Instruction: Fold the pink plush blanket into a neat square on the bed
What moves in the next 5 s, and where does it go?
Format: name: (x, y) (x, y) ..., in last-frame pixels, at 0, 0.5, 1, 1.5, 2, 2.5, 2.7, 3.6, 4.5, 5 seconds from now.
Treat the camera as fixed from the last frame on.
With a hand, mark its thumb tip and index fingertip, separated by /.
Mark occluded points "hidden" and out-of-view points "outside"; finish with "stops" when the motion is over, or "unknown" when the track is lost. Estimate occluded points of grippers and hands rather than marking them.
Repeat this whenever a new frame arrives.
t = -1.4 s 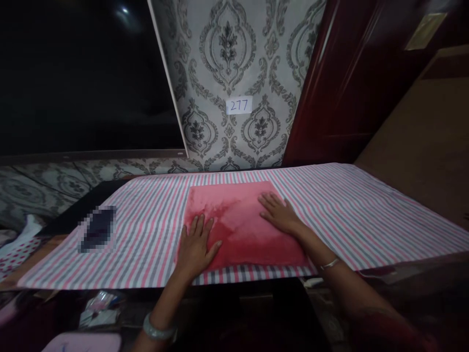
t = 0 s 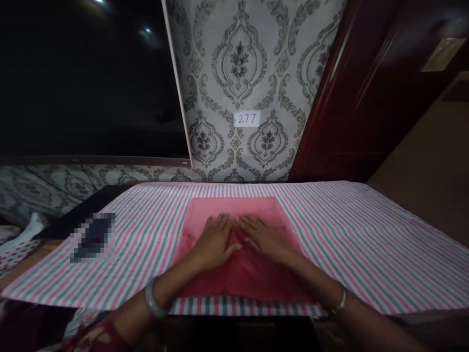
pink plush blanket: (238, 246) (238, 246) (238, 246) (238, 246) (238, 246) (235, 245) (236, 246) (233, 238) stops
left hand: (237, 243)/(232, 219) (242, 266)/(242, 238) (239, 263)/(237, 237) (182, 258)/(183, 242) (209, 275)/(208, 251) (184, 242)/(178, 234) (189, 233)/(179, 225) (195, 208)/(191, 206) (195, 216)/(186, 225) (185, 213)/(186, 217)
right hand: (242, 241)/(234, 225) (265, 198)/(266, 193) (251, 239)/(250, 220) (293, 248)/(294, 230) (290, 276)/(286, 251) (300, 248)/(298, 239) (289, 242)/(292, 230) (278, 213)/(275, 210) (281, 226)/(281, 222) (288, 224)/(289, 224)

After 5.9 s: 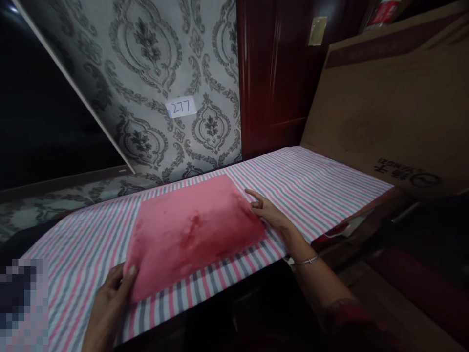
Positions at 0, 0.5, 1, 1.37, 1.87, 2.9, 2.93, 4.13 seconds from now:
pink plush blanket: (193, 231) (189, 231) (190, 230) (190, 233) (191, 234) (201, 232) (204, 232) (198, 228)
left hand: (135, 265)/(136, 265) (143, 284)/(140, 283) (137, 282)/(137, 281) (129, 260)/(129, 263) (149, 199)/(142, 212) (153, 199)/(150, 208) (153, 200)/(150, 208) (134, 280)/(136, 278)
right hand: (248, 211)/(244, 190) (255, 229)/(246, 200) (258, 229)/(252, 206) (252, 219)/(245, 198) (226, 186)/(229, 174) unknown

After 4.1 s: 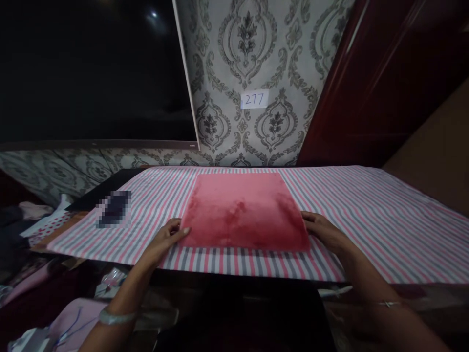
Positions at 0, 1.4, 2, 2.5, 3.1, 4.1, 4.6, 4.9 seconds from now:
pink plush blanket: (242, 209) (237, 207) (239, 209) (236, 210) (235, 214) (239, 215) (238, 212) (235, 155)
left hand: (191, 226)/(188, 226) (186, 236)/(185, 235) (193, 212)/(190, 215) (190, 206)/(186, 210) (225, 184)/(219, 176) (209, 179)/(203, 183) (206, 170)/(202, 170) (177, 121)/(174, 118)
right hand: (292, 222)/(288, 219) (302, 235)/(298, 236) (292, 211)/(289, 218) (291, 202)/(288, 205) (248, 185)/(253, 176) (268, 177)/(271, 180) (268, 171)/(273, 171) (292, 136)/(293, 128)

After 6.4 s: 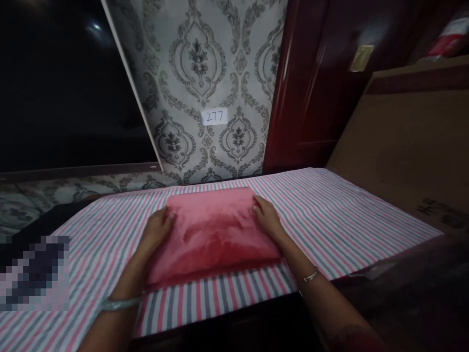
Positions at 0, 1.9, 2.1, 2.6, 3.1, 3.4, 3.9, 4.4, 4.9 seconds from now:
pink plush blanket: (213, 233) (222, 238) (225, 238) (215, 233) (213, 231) (214, 231) (216, 229) stops
left hand: (175, 215)/(173, 210) (175, 197)/(175, 205) (169, 198)/(173, 206) (174, 212)/(167, 221) (170, 233)/(159, 240) (160, 256)/(155, 259) (158, 268)/(156, 261) (157, 272)/(157, 261) (155, 272)/(155, 271)
right hand: (251, 208)/(248, 200) (248, 193)/(249, 196) (252, 192)/(251, 195) (249, 206)/(250, 206) (260, 224)/(257, 222) (270, 234)/(265, 232) (277, 242)/(274, 239) (283, 250)/(279, 229) (280, 254)/(274, 240)

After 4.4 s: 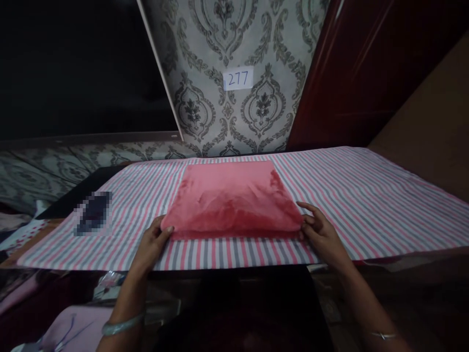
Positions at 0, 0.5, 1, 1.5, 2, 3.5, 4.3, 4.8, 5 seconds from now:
left hand: (176, 226)/(176, 219) (175, 226)/(175, 226) (218, 167)/(210, 154) (216, 176)/(207, 169) (200, 182)/(192, 173) (178, 199)/(179, 193) (179, 204)/(180, 200) (170, 235)/(173, 222) (176, 238)/(180, 221)
right hand: (296, 223)/(294, 204) (293, 227)/(287, 214) (232, 169)/(236, 155) (239, 176)/(242, 168) (244, 176)/(247, 168) (276, 200)/(282, 185) (279, 203)/(278, 190) (296, 231)/(289, 227) (290, 236)/(284, 223)

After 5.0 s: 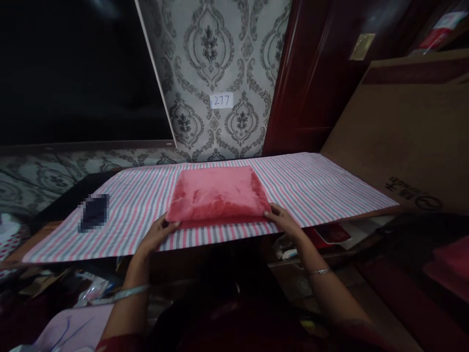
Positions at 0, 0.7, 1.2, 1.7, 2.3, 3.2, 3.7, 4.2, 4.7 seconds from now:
left hand: (180, 220)/(180, 212) (174, 223)/(174, 215) (176, 213)/(172, 214) (191, 198)/(181, 185) (199, 204)/(192, 192) (223, 229)/(228, 210) (219, 227)/(221, 208) (210, 230)/(209, 208) (197, 223)/(196, 206)
right hand: (263, 213)/(260, 207) (264, 216)/(263, 213) (259, 209)/(262, 211) (246, 196)/(248, 182) (237, 204)/(241, 191) (219, 180)/(215, 172) (210, 184)/(205, 176) (197, 184)/(193, 176) (181, 194)/(176, 186)

